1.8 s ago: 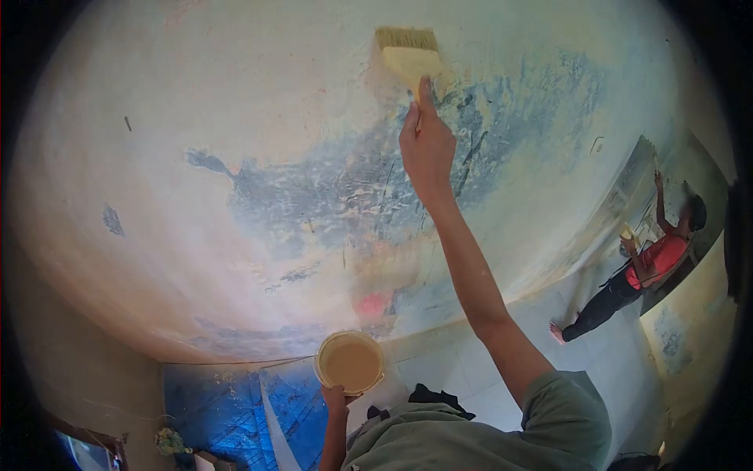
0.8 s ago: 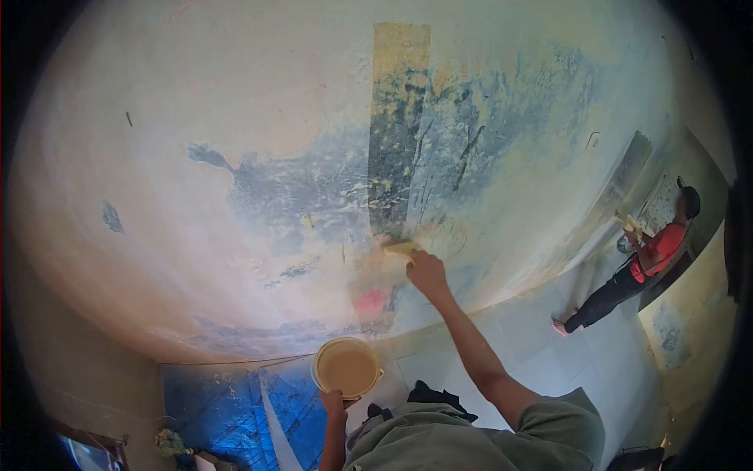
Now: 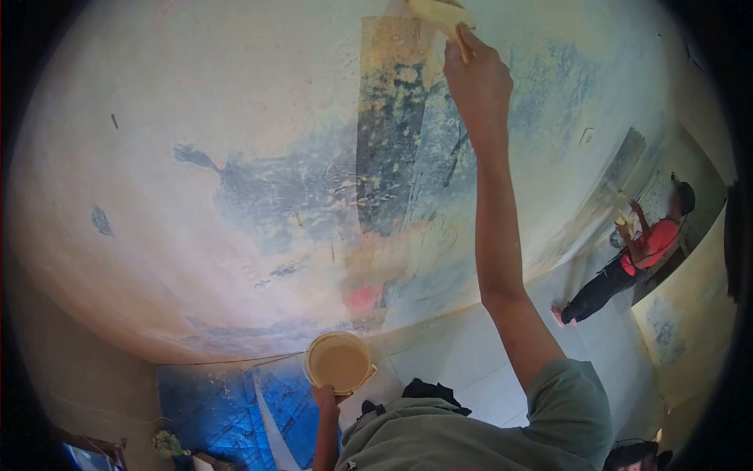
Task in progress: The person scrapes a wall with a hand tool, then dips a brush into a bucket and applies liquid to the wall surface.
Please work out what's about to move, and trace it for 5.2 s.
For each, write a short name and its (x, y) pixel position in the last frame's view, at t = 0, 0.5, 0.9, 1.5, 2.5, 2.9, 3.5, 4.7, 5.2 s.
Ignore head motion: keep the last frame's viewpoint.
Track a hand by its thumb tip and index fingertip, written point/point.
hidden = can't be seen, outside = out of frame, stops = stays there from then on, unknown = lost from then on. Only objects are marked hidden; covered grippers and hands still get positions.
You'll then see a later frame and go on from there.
wide yellow paint brush: (442, 15) (431, 139) (432, 225) (451, 221) (476, 108) (439, 225) (412, 328) (338, 123) (342, 230)
cream plastic bucket: (339, 363) (356, 355) (385, 342) (406, 340) (383, 348) (386, 349) (385, 353) (312, 354) (307, 365)
left hand: (332, 386)/(322, 375) (350, 378)/(337, 368) (387, 364)/(371, 355) (408, 362)/(390, 356) (378, 371)/(361, 359) (373, 373)/(362, 361) (383, 377)/(365, 367) (303, 376)/(294, 364) (296, 385)/(291, 374)
right hand: (452, 51)/(464, 38) (432, 183)/(443, 157) (441, 256)/(441, 236) (462, 227)/(463, 223) (478, 147)/(484, 125) (447, 252)/(447, 234) (435, 335)/(425, 323) (343, 172)/(352, 143) (357, 253)/(361, 233)

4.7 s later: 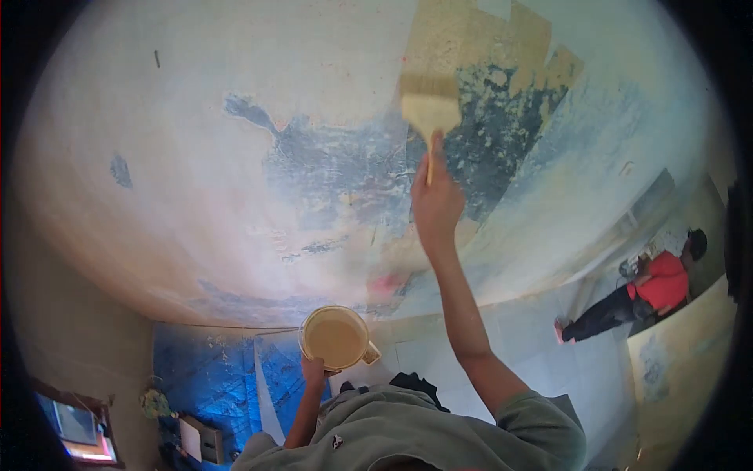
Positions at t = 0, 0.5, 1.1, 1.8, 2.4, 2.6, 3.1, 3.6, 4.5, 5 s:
wide yellow paint brush: (431, 110) (403, 220) (414, 17) (364, 259) (419, 100) (402, 139) (386, 252) (412, 246) (481, 193) (508, 211)
cream plastic bucket: (334, 338) (326, 348) (314, 352) (306, 351) (307, 350) (309, 351) (313, 354) (316, 355) (376, 332) (411, 337)
left hand: (322, 360)/(314, 346) (313, 367)/(307, 354) (303, 373)/(294, 361) (299, 374)/(290, 361) (300, 373)/(292, 360) (301, 373)/(292, 361) (304, 374)/(297, 361) (307, 377)/(300, 365) (371, 355)/(358, 345) (410, 360)/(397, 352)
right hand: (426, 162)/(442, 135) (416, 246)/(421, 226) (414, 75)/(431, 49) (368, 276)/(373, 262) (410, 141)/(425, 114) (397, 189)/(411, 163) (385, 283)/(393, 262) (416, 260)/(419, 255) (478, 233)/(488, 211) (518, 233)/(516, 216)

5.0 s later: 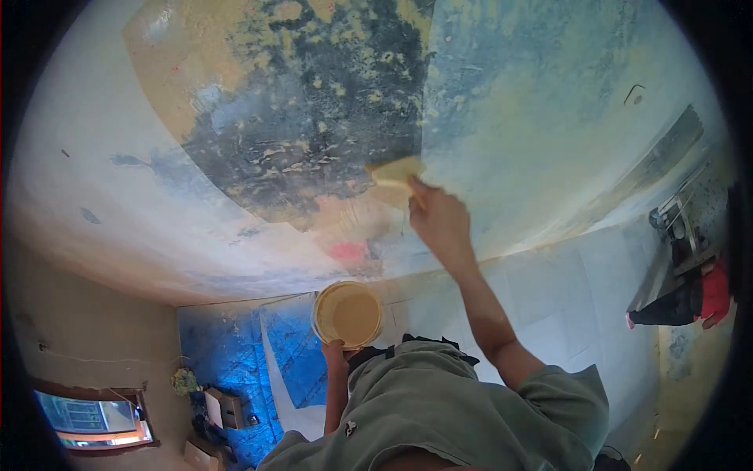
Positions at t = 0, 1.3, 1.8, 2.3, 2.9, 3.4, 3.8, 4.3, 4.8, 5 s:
wide yellow paint brush: (399, 173) (408, 207) outside (320, 168) (376, 216) (336, 137) (323, 225) (344, 273) (280, 231) (226, 193)
cream plastic bucket: (347, 316) (313, 369) (297, 387) (294, 386) (286, 371) (278, 342) (248, 325) (221, 314) (227, 318) (229, 316)
left hand: (342, 341)/(334, 330) (309, 393)/(303, 380) (295, 406)/(289, 395) (298, 408)/(291, 398) (288, 394)/(279, 384) (276, 367)/(270, 357) (243, 346)/(240, 337) (215, 335)/(215, 326) (220, 339)/(220, 329) (220, 336)/(221, 326)
right hand: (417, 202)/(416, 178) (416, 226)/(421, 211) (393, 3)/outside (330, 217)/(333, 187) (385, 228)/(391, 221) (341, 193)/(353, 161) (333, 255)/(331, 237) (343, 280)/(345, 278) (290, 244)/(294, 251) (237, 229)/(243, 238)

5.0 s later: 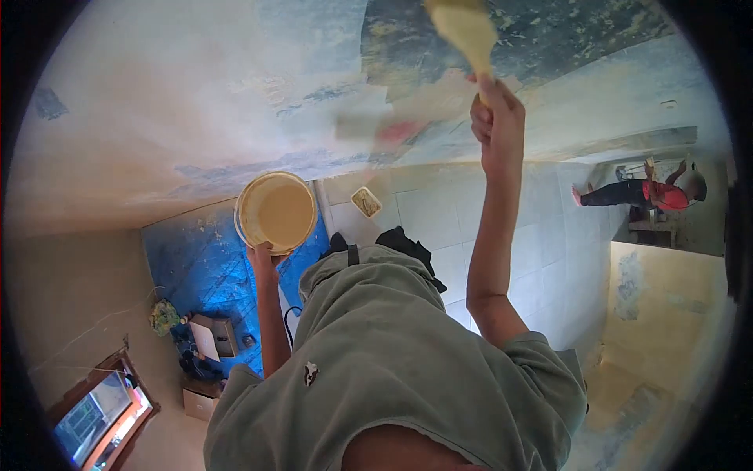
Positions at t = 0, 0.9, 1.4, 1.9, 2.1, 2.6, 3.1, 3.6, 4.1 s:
wide yellow paint brush: (467, 29) (383, 144) (412, 68) (408, 78) (419, 135) (482, 108) (517, 64) (438, 130) (461, 105)
cream plastic bucket: (277, 213) (252, 232) (260, 221) (304, 207) (322, 210) (368, 211) (384, 214) (368, 215) (338, 228)
left hand: (269, 244)/(261, 230) (251, 264)/(243, 252) (257, 254)/(248, 242) (300, 239)/(290, 229) (321, 242)/(305, 231) (374, 244)/(354, 236) (393, 246)/(373, 238) (374, 247)/(354, 239) (338, 259)/(324, 248)
right hand: (477, 79)/(472, 92) (380, 146)/(378, 155) (431, 96)/(429, 116) (412, 109)/(410, 108) (430, 154)/(431, 158) (490, 119)/(491, 130) (513, 96)/(502, 96) (445, 151)/(441, 155) (468, 113)/(468, 126)

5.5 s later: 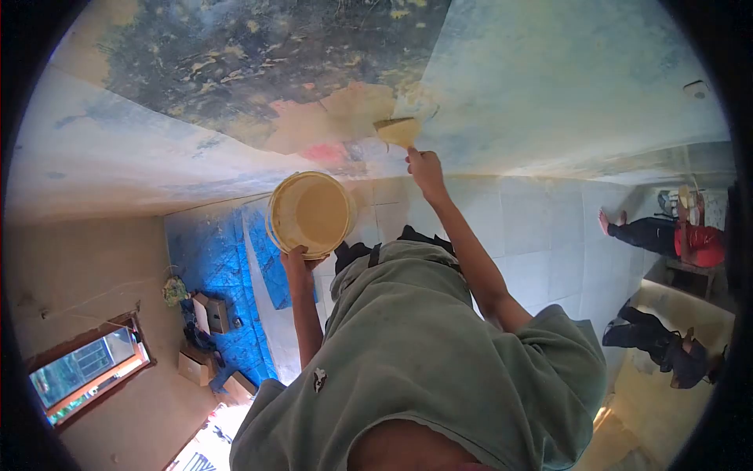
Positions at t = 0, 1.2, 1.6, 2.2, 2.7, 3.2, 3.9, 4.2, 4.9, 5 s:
wide yellow paint brush: (399, 133) (383, 166) (385, 114) outside (433, 165) (463, 110) (445, 67) (422, 141) (467, 95) (490, 52)
cream plastic bucket: (309, 215) (274, 247) (244, 230) (264, 233) (318, 249) (347, 262) (342, 263) (334, 281) (313, 242) (312, 234)
left hand: (303, 246)/(298, 234) (272, 276)/(266, 266) (238, 258)/(236, 245) (254, 261)/(250, 245) (311, 282)/(303, 264) (344, 295)/(332, 280) (342, 297)/(330, 282) (334, 312)/(322, 297) (311, 277)/(297, 260) (309, 270)/(296, 252)
right hand: (410, 147)/(410, 162) (388, 174)/(388, 185) (402, 132)/(402, 151) (472, 31)/(456, 58) (436, 169)/(437, 185) (477, 117)/(480, 134) (451, 105)/(442, 106) (423, 164)/(424, 168) (495, 113)/(492, 137) (529, 92)/(524, 118)

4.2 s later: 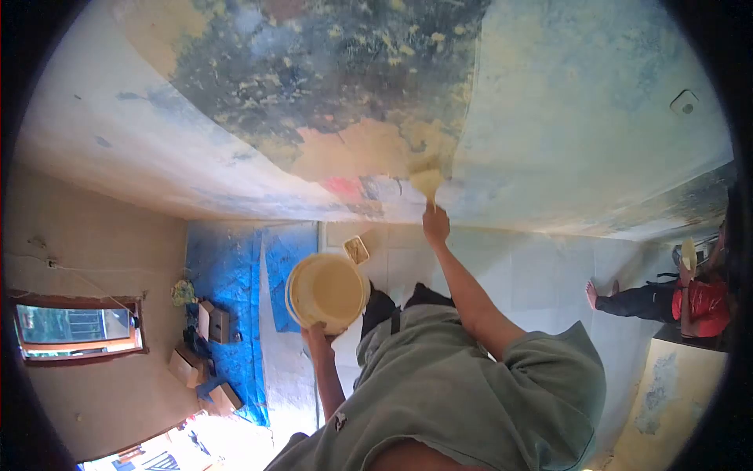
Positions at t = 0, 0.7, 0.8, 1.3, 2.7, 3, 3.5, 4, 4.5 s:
wide yellow paint brush: (427, 181) (447, 129) (454, 87) outside (423, 10) (369, 123) (212, 149) (164, 77) (290, 202)
cream plastic bucket: (327, 293) (315, 255) (315, 248) (326, 256) (310, 265) (265, 260) (206, 251) (212, 262) (210, 265)
left hand: (321, 320)/(314, 307) (306, 285)/(298, 269) (306, 278)/(299, 262) (319, 286)/(311, 270) (300, 297)/(295, 281) (254, 285)/(252, 272) (200, 273)/(200, 262) (206, 282)/(206, 271) (204, 286)/(203, 276)
right hand: (426, 202)/(427, 207) (471, 144)/(469, 165) (487, 117)/(485, 141) (509, 6)/(502, 43) (435, 65)/(424, 92) (360, 156)/(354, 171) (219, 169)/(225, 187) (169, 111)/(182, 117) (288, 210)/(294, 223)

